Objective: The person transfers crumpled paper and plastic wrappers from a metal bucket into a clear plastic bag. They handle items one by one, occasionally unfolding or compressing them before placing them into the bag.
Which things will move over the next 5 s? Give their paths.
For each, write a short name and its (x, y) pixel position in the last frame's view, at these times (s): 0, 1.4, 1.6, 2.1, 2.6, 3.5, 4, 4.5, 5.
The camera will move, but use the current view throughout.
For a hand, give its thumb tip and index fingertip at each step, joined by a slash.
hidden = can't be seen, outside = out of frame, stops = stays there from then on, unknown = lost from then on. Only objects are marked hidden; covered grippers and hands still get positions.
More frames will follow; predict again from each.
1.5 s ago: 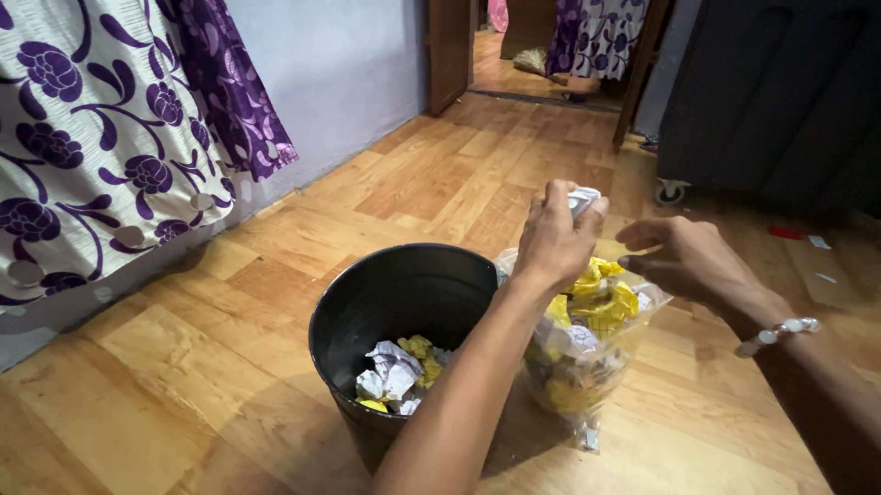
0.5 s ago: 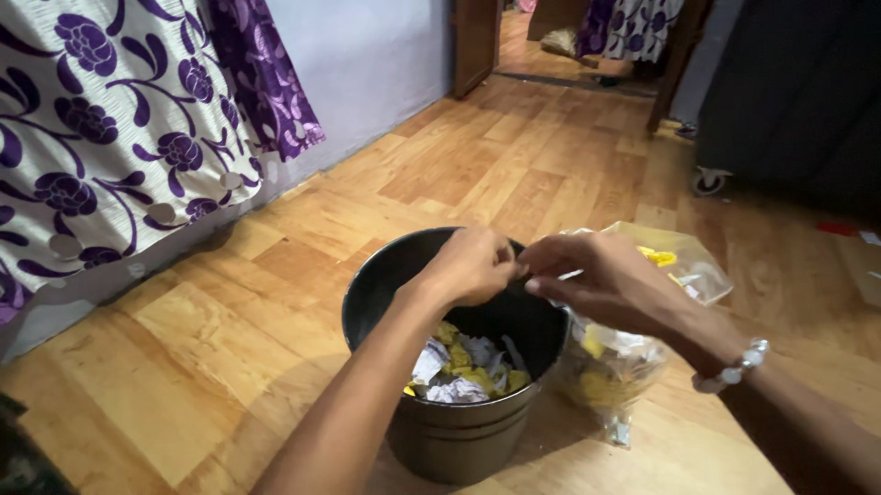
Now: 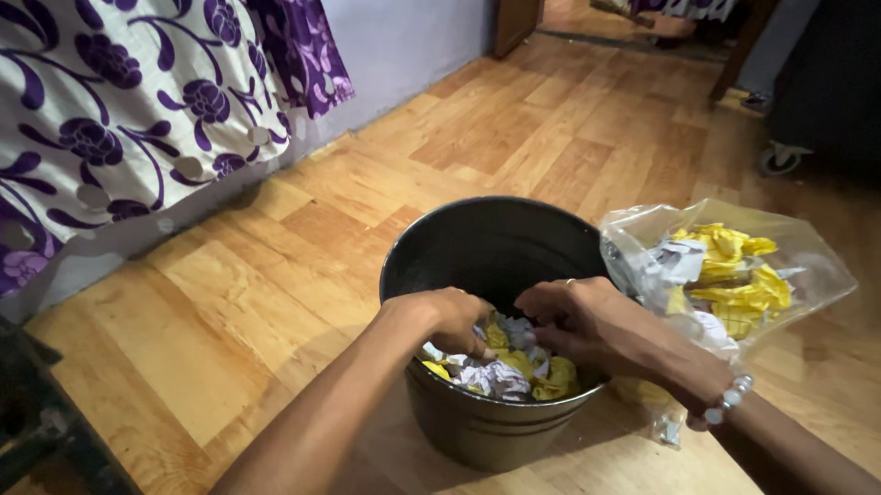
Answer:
crumpled white lined paper sheet: (491, 378) (491, 378) (491, 378) (499, 382) (500, 285) (516, 281) (531, 271) (633, 203) (856, 167)
small crumpled yellow paper: hidden hidden hidden hidden (512, 334) (482, 291) (465, 253) (541, 203) (709, 187)
left hand: (489, 363)/(485, 324) (492, 417)/(521, 397) (493, 414)/(522, 400) (477, 408)/(510, 398) (515, 317)/(504, 266) (515, 287)/(509, 243) (473, 230)/(473, 219) (598, 197)/(569, 180) (781, 159)/(713, 144)
right hand: (525, 339)/(518, 302) (520, 345)/(511, 310) (528, 347)/(517, 316) (519, 348)/(513, 312) (519, 307)/(518, 271) (531, 287)/(523, 267) (541, 271)/(545, 260) (621, 200)/(604, 180) (826, 161)/(821, 155)

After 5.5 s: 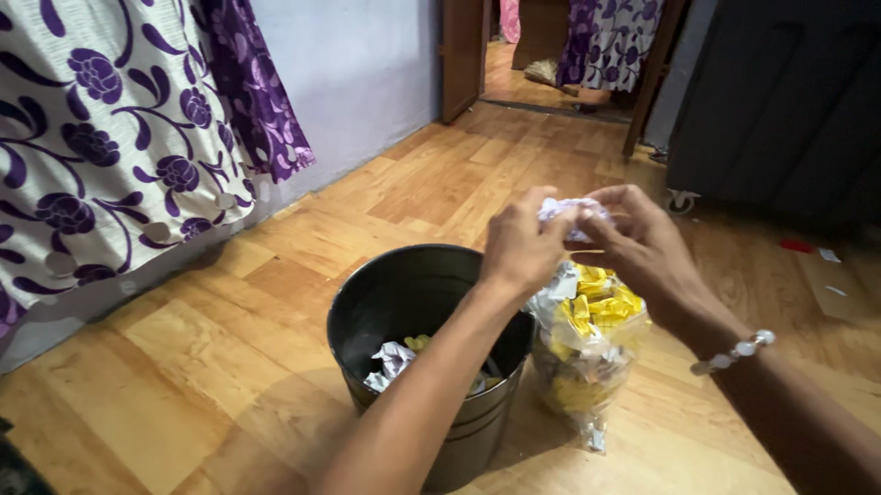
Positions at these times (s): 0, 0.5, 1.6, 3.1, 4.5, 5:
crumpled white lined paper sheet: (571, 216) (478, 248) (488, 256) (463, 256) (463, 258) (470, 266)
left hand: (574, 210)/(558, 196) (455, 218)/(455, 216) (500, 265)/(472, 250) (422, 223)/(418, 246) (425, 224)/(432, 235) (420, 213)/(431, 228)
right hand: (589, 214)/(583, 206) (484, 252)/(493, 241) (523, 235)/(495, 235) (470, 278)/(460, 232) (496, 260)/(509, 265) (485, 270)/(478, 255)

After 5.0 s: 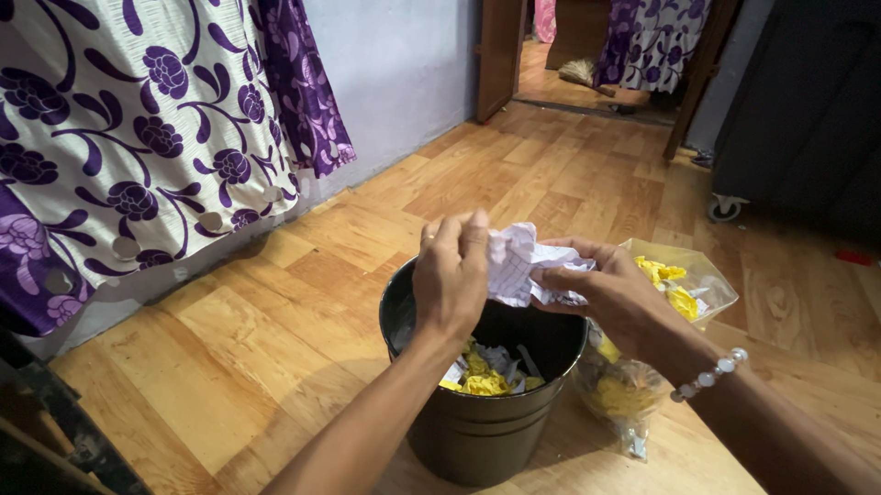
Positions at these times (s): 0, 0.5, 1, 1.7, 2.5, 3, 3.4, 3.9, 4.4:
crumpled white lined paper sheet: (527, 267) (526, 268) (524, 279) (535, 283) (534, 297) (546, 306) (550, 308) (557, 301) (540, 293)
left hand: (484, 212)/(490, 228) (530, 242)/(501, 252) (507, 218)/(489, 267) (504, 229)/(490, 233) (525, 247)/(503, 249) (533, 249)/(507, 268) (545, 262)/(521, 265) (571, 259)/(532, 253) (535, 274)/(503, 267)
right hand: (541, 271)/(532, 256) (547, 251)/(541, 260) (526, 267)/(519, 276) (535, 288)/(533, 278) (527, 279)/(531, 262) (534, 261)/(535, 276) (547, 251)/(533, 260) (559, 230)/(539, 263) (536, 291)/(537, 296)

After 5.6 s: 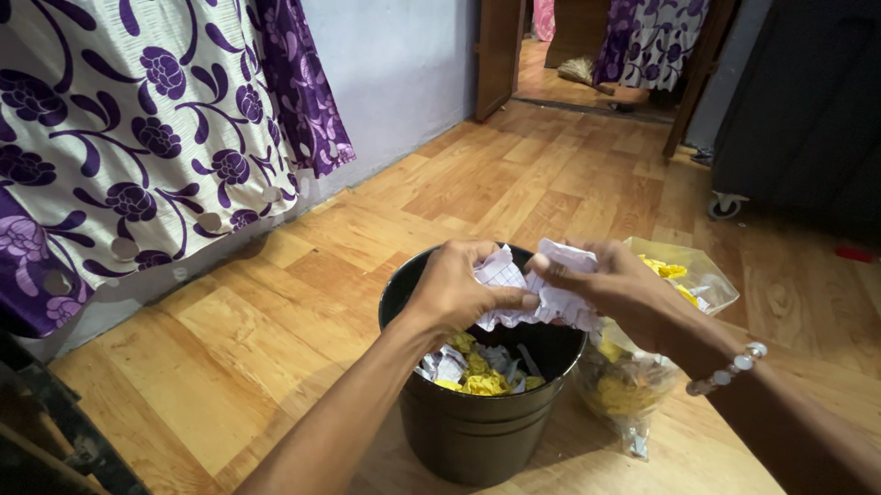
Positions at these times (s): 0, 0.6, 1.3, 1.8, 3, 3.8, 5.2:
crumpled white lined paper sheet: (537, 287) (531, 248) (509, 246) (498, 237) (525, 235) (539, 264) (565, 278)
left hand: (532, 308)/(521, 281) (493, 215)/(476, 216) (438, 182)/(422, 202) (406, 173)/(390, 190) (463, 212)/(456, 187) (531, 216)/(503, 215) (536, 248)/(535, 242)
right hand: (536, 273)/(544, 297) (546, 231)/(536, 246) (539, 237)/(536, 252) (542, 232)/(538, 244) (575, 257)/(576, 234) (569, 244)/(537, 231) (557, 230)/(544, 262)

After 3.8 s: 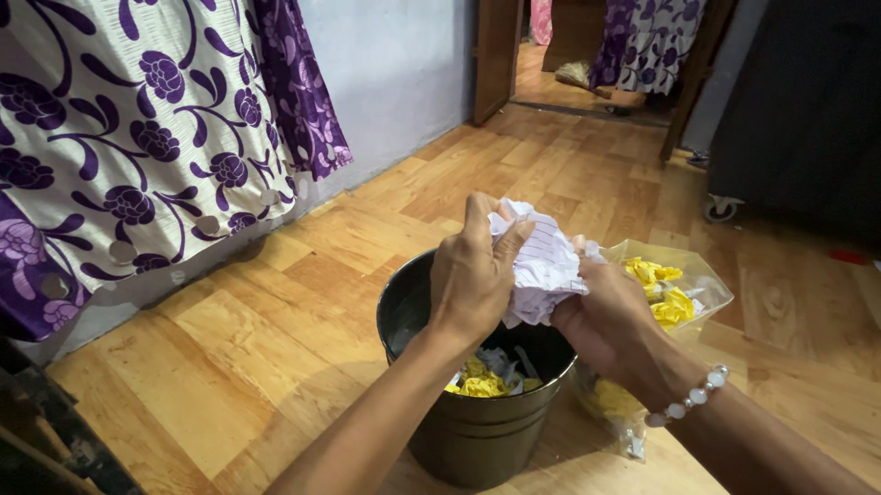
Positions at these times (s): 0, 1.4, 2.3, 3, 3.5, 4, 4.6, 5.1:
crumpled white lined paper sheet: (537, 264) (563, 278) (552, 267) (550, 262) (566, 266) (535, 257) (533, 272) (543, 255)
left hand: (529, 216)/(501, 215) (534, 248)/(533, 242) (568, 265)/(533, 264) (525, 258)/(530, 244) (546, 270)/(554, 259) (515, 254)/(506, 236) (538, 275)/(522, 266) (509, 256)/(519, 228)
right hand: (567, 244)/(535, 231) (555, 230)/(542, 262) (559, 215)/(549, 250) (549, 232)/(528, 251) (557, 255)/(544, 248) (551, 235)/(528, 263) (544, 279)/(532, 279) (543, 262)/(534, 257)

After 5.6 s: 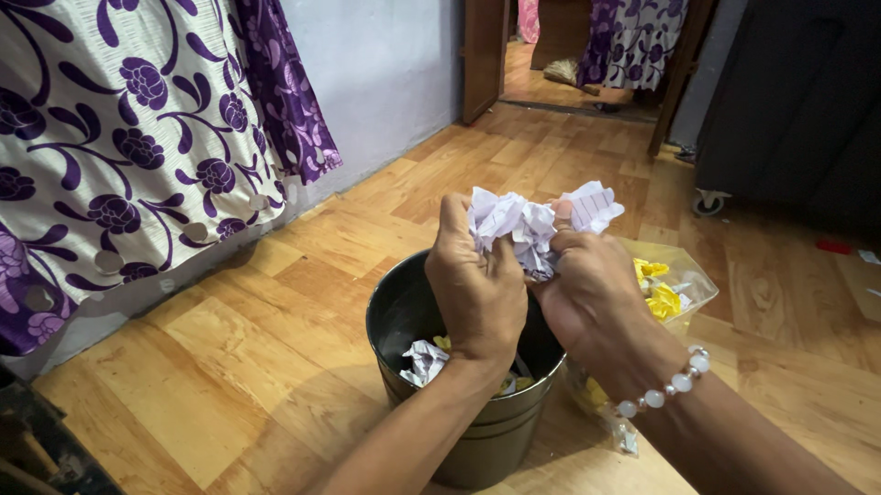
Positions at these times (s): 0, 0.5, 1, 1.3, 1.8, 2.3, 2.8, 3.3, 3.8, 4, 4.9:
crumpled white lined paper sheet: (537, 228) (543, 220) (531, 223) (528, 230) (650, 189) (657, 212) (654, 266) (647, 271) (641, 280) (644, 277) (630, 284)
left hand: (503, 222)/(490, 222) (501, 182)/(488, 208) (467, 171)/(449, 181) (432, 184)/(414, 183) (431, 203)/(421, 203) (591, 219)/(590, 187) (624, 293)/(635, 249) (634, 319)/(630, 302) (624, 320)/(626, 314) (620, 313)/(628, 305) (470, 329)/(471, 313)
right hand: (530, 250)/(526, 252) (579, 205)/(572, 196) (569, 215)/(567, 203) (572, 220)/(570, 213) (674, 182)/(663, 187) (682, 201)/(683, 174) (659, 284)/(657, 238) (656, 301)/(650, 293) (656, 317)/(651, 316) (648, 305)/(645, 299) (511, 323)/(494, 295)

